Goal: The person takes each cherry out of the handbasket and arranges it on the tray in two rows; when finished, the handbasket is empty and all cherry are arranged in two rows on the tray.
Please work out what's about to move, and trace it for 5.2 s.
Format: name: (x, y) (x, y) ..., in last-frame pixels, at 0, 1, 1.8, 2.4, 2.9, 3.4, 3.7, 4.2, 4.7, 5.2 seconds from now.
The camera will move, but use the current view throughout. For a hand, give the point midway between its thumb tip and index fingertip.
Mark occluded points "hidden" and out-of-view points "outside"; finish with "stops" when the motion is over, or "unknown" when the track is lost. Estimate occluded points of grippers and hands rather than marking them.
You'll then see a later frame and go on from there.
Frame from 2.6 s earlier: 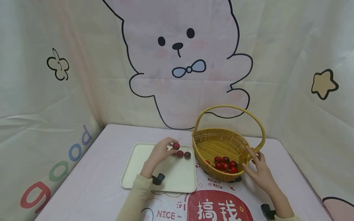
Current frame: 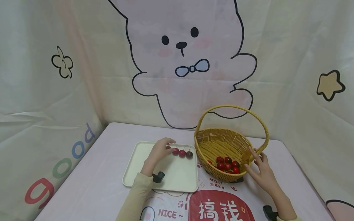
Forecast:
red cherry: (210, 163) (210, 163) (210, 163) (210, 162) (212, 160) (214, 152) (212, 147) (203, 146) (192, 147) (181, 146)
left hand: (177, 147) (210, 152) (215, 158) (214, 161) (216, 161) (219, 154) (218, 151) (207, 149) (196, 149) (184, 148)

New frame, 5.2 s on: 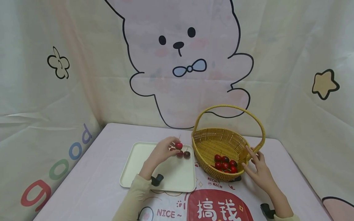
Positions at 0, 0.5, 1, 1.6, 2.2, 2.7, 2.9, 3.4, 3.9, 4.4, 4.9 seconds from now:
red cherry: (179, 146) (167, 144) (160, 146) (158, 148) stops
left hand: (182, 148) (170, 145) (163, 147) (161, 150) (161, 150) (163, 147) (165, 145) (176, 146) (197, 152) (216, 157) (221, 158)

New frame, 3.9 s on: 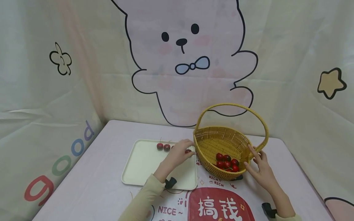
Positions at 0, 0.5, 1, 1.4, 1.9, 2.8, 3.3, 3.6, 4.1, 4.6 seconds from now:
red cherry: (220, 157) (220, 157) (220, 157) (220, 157) (220, 156) (221, 151) (220, 150) (216, 149) (206, 148) (190, 147)
left hand: (199, 151) (218, 156) (223, 157) (223, 157) (223, 159) (226, 153) (224, 151) (220, 151) (211, 150) (194, 150)

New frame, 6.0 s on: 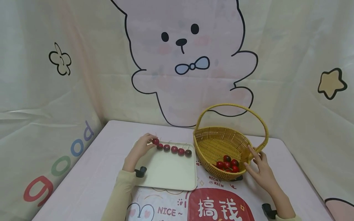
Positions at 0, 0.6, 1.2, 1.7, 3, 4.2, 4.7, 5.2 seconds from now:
left hand: (159, 142) (155, 145) (155, 146) (155, 146) (170, 147) (201, 154) (219, 160) (220, 165)

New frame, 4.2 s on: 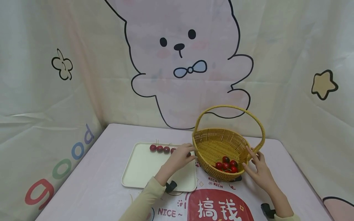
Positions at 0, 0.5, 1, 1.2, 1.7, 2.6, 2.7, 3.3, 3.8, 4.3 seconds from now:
red cherry: (219, 166) (219, 166) (219, 166) (219, 166) (219, 166) (216, 162) (215, 161) (211, 154) (201, 149) (188, 145)
left hand: (200, 155) (218, 160) (219, 165) (217, 165) (217, 166) (219, 163) (219, 161) (214, 155) (204, 152) (189, 147)

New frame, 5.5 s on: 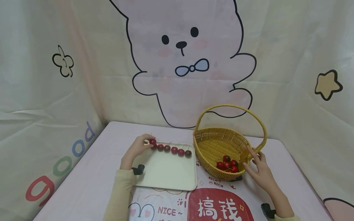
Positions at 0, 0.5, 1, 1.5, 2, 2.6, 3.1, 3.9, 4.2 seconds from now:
red cherry: (153, 142) (146, 144) stops
left hand: (156, 142) (148, 145) (148, 146) (149, 146) (150, 145) (161, 143) (179, 147) (209, 156) (216, 157)

